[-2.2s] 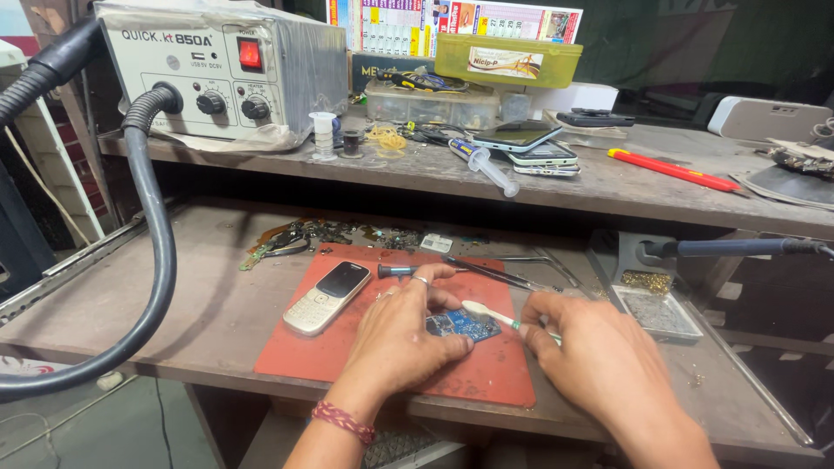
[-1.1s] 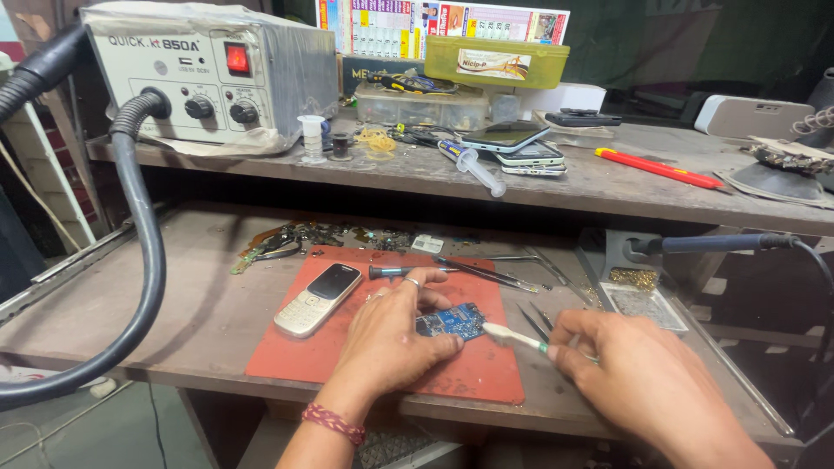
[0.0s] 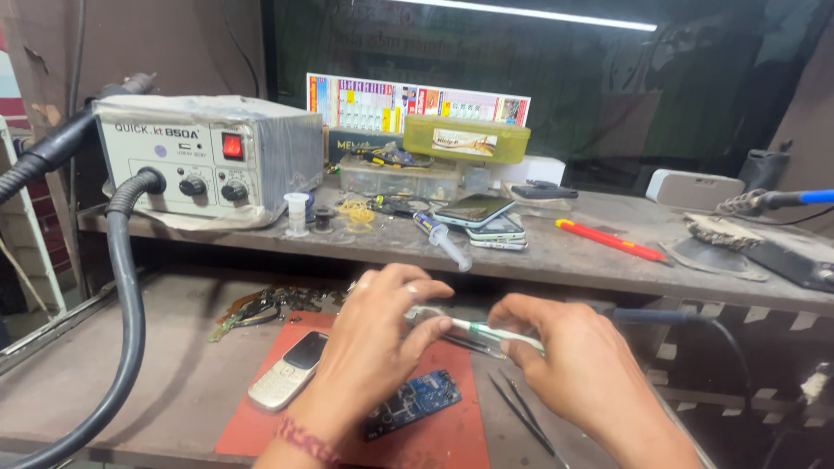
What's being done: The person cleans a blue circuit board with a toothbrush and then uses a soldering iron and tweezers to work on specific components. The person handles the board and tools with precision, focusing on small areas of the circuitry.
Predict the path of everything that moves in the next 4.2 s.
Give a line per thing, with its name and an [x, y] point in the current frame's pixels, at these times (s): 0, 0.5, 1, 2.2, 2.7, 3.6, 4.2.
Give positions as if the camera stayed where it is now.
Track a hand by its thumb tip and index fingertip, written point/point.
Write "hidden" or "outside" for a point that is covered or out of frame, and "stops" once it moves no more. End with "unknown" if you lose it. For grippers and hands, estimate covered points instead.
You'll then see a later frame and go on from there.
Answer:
white and green toothbrush: [487, 331] [522, 236] [499, 241] [499, 255] stops
blue-grey soldering iron: [645, 315] [645, 315] [645, 315] [645, 315] [645, 315] [658, 318] [697, 297]
left hand: [447, 325]/[445, 295] [415, 236]/[428, 221] [432, 244]/[441, 224] [454, 336]/[451, 323] [503, 329]/[498, 324] [509, 338]/[503, 322] [488, 390]/[526, 381]
right hand: [506, 349]/[498, 319] [565, 246]/[559, 223] [523, 250]/[514, 240] [515, 364]/[509, 349] [607, 344]/[656, 338] [626, 313]/[634, 310] [671, 285]/[673, 292]

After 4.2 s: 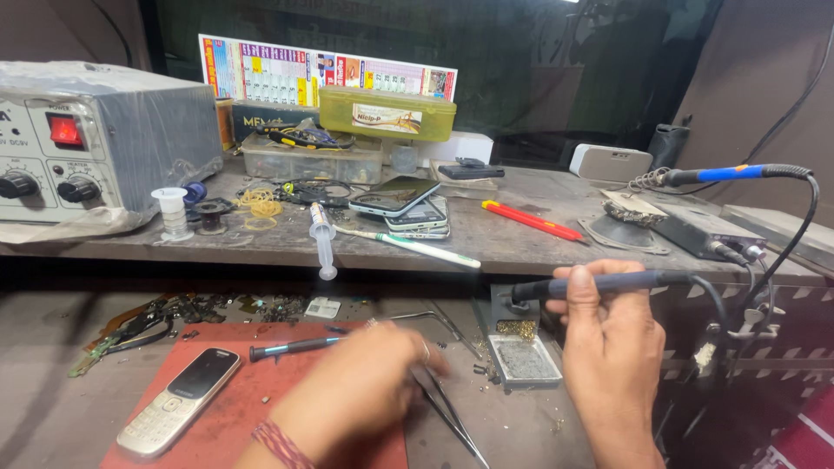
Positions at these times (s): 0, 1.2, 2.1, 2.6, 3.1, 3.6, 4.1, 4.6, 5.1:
blue-grey soldering iron: [599, 283] [479, 311] [468, 317] [469, 318] [465, 323] [453, 321] stops
black tweezers: [450, 417] [271, 330] [308, 346] [309, 348] [313, 350] [304, 350] [296, 348] [302, 347] [304, 343]
left hand: [405, 386]/[445, 372] [310, 338]/[315, 314] [345, 351]/[352, 339] [347, 353]/[354, 340] [351, 353]/[356, 342] [350, 348]/[353, 340] [344, 348]/[349, 335] [345, 347]/[352, 335] [347, 349]/[354, 331]
right hand: [577, 269]/[581, 275] [467, 308]/[472, 301] [451, 326]/[457, 315] [452, 327]/[458, 318] [448, 331]/[457, 321] [439, 332]/[447, 320] stops

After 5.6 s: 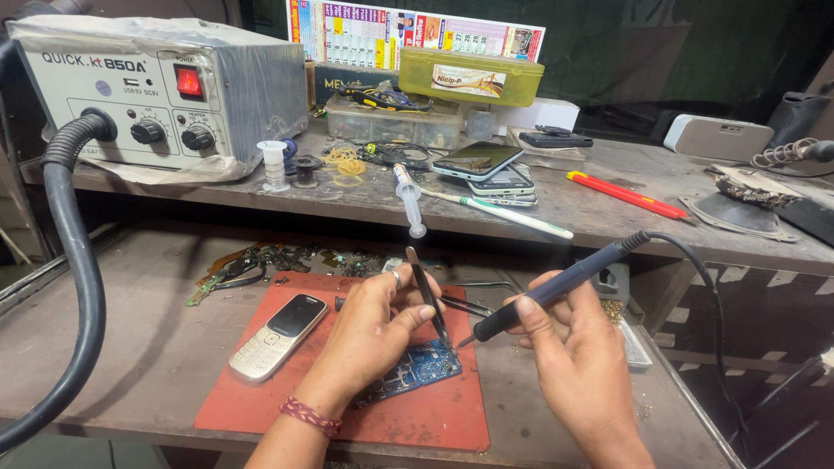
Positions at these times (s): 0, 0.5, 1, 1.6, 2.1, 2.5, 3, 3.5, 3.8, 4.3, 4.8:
blue-grey soldering iron: [555, 288] [554, 288] [554, 287] [541, 283] [536, 284] [547, 290] [559, 297] [564, 303] [561, 306] [563, 309] [567, 311]
right hand: [525, 299]/[531, 290] [522, 300]/[530, 291] [521, 298]/[530, 289] [508, 295]/[518, 287] [503, 296]/[522, 289] [515, 293]/[529, 287] [531, 296]/[538, 295] [542, 301]/[546, 305] [544, 302]/[546, 305] [545, 303]/[547, 308] [552, 303]/[553, 305]

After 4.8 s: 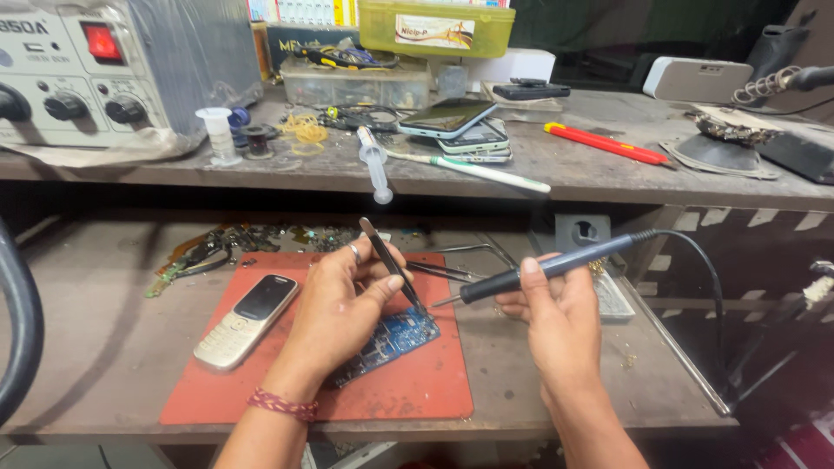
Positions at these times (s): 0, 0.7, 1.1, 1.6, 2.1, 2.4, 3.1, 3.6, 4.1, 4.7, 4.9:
left hand: [399, 278]/[399, 262] [397, 281]/[400, 267] [397, 281]/[401, 267] [397, 282]/[400, 267] [397, 282]/[398, 271] [394, 281]/[397, 268] [392, 280]/[396, 264] [386, 278]/[390, 263] [393, 283]/[396, 269] [406, 287]/[407, 277] [407, 289]/[408, 277]

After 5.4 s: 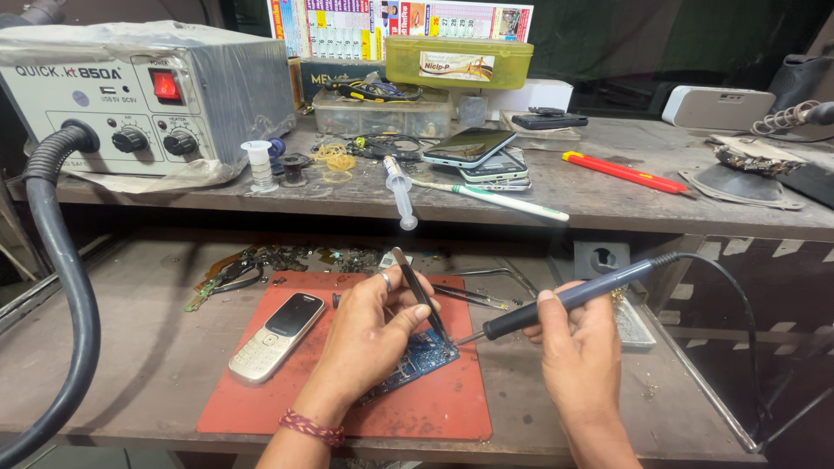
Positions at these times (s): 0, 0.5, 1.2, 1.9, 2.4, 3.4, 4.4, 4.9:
blue-grey soldering iron: [571, 298] [575, 291] [597, 253] [581, 155] [522, 128] [513, 161] [548, 203] [553, 203]
black tweezers: [420, 294] [410, 258] [449, 275] [396, 300] stops
white solder wire spool: [259, 167] [259, 167] [259, 167] hidden hidden [269, 176] [366, 225] [370, 228]
left hand: [428, 308]/[428, 294] [415, 278]/[416, 260] [418, 307]/[428, 284] [320, 160]/[316, 151] [263, 143]/[263, 129] [270, 175]/[264, 144] [380, 224]/[371, 196] [382, 227]/[374, 198]
right hand: [547, 293]/[552, 297] [555, 285]/[554, 286] [578, 245]/[576, 243] [563, 148]/[554, 148] [497, 122]/[496, 126] [488, 153]/[481, 155] [530, 194]/[525, 196] [529, 197]/[522, 198]

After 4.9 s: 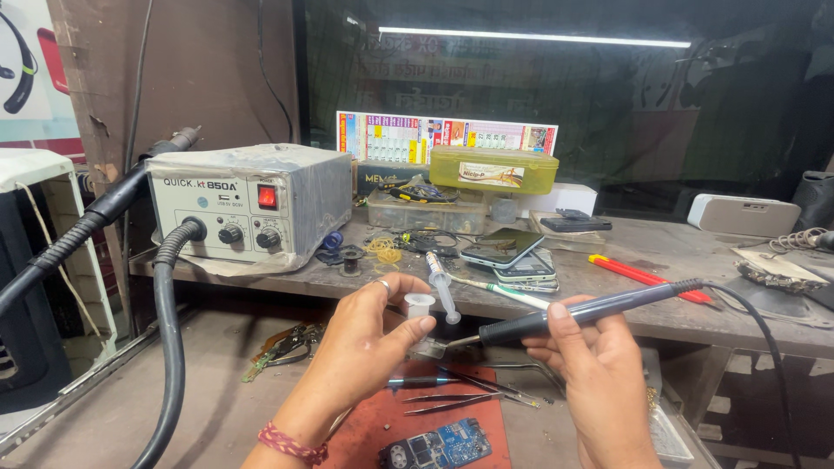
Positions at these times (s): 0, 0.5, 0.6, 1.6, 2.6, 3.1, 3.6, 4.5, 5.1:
blue-grey soldering iron: [580, 313] [578, 316] [578, 317] [569, 315] [573, 300] [587, 339] [600, 387] [607, 387] [606, 386]
white solder wire spool: [420, 323] [419, 326] [419, 325] [416, 323] [329, 259] stops
blue circuit board: [435, 448] [435, 448] [435, 448] [435, 448] [435, 448] [435, 448] [450, 451] [460, 441] [457, 442]
left hand: [430, 324]/[424, 298] [430, 328]/[426, 300] [428, 328]/[425, 301] [425, 327]/[423, 300] [328, 264]/[326, 235] [369, 286]/[369, 274] [458, 430]/[458, 404] [461, 445]/[462, 421] [461, 444]/[462, 420]
right hand: [558, 307]/[552, 305] [556, 309]/[552, 309] [556, 310]/[551, 309] [547, 310]/[542, 311] [557, 295]/[553, 294] [569, 331]/[569, 327] [580, 379]/[586, 381] stops

